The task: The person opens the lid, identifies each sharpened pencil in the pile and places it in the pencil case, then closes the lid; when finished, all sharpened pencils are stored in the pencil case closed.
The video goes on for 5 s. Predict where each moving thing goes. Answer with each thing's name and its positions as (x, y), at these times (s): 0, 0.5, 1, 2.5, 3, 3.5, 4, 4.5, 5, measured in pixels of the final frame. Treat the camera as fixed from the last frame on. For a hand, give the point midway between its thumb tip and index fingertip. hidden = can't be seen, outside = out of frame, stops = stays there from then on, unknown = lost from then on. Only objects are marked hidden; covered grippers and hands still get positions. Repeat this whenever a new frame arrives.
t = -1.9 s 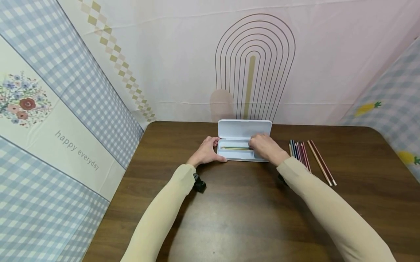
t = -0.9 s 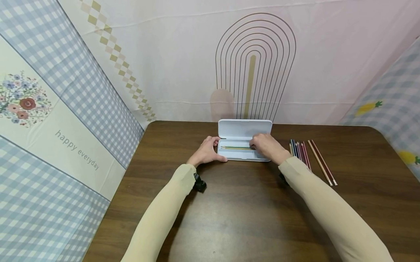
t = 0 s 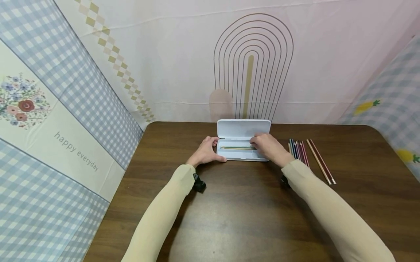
right hand: (254, 145) (262, 145) (278, 151) (308, 171) stops

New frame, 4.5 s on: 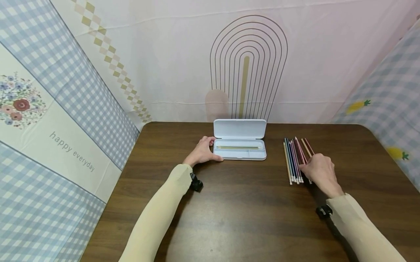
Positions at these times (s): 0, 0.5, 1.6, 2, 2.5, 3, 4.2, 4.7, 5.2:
red pencil: (302, 153) (301, 152) (279, 151) (269, 149) (255, 146) (248, 145) (239, 145) stops
right hand: (304, 169) (304, 169) (288, 160) (280, 157) (268, 150) (259, 146) (249, 144) (249, 144) (252, 145)

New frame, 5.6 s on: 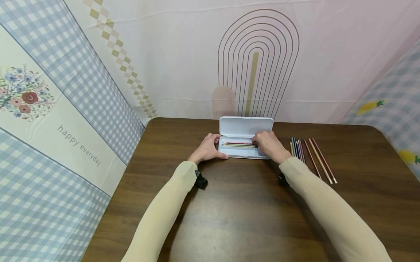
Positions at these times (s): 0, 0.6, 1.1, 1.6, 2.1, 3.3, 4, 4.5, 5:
right hand: (259, 144) (257, 144) (256, 141) (263, 141) (283, 145) (305, 164) stops

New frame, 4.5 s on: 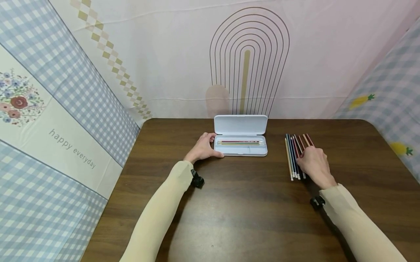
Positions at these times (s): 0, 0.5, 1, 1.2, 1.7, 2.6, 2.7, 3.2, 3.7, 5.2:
red and pink pencil: (299, 148) (299, 148) (300, 148) (300, 147) (298, 144) (280, 142) (278, 144) (264, 143) (254, 142) (240, 139)
right hand: (301, 162) (301, 162) (303, 161) (303, 160) (300, 158) (288, 153) (286, 153) (274, 149) (265, 144) (250, 140)

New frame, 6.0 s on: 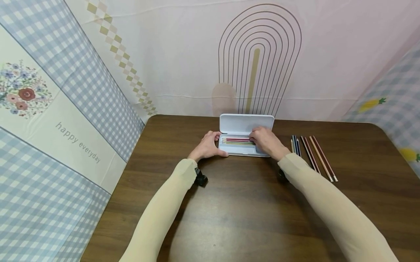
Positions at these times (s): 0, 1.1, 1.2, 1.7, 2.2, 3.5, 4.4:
right hand: (254, 140) (255, 139) (255, 139) (259, 140) (270, 140) (304, 166) (306, 167)

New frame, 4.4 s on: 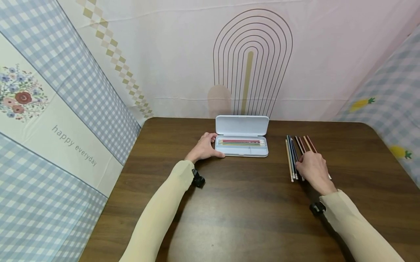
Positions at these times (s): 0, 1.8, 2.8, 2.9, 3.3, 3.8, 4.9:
dark navy pencil: (295, 153) (266, 145) (241, 139) stops
right hand: (300, 166) (276, 155) (254, 144) (254, 144) (254, 144) stops

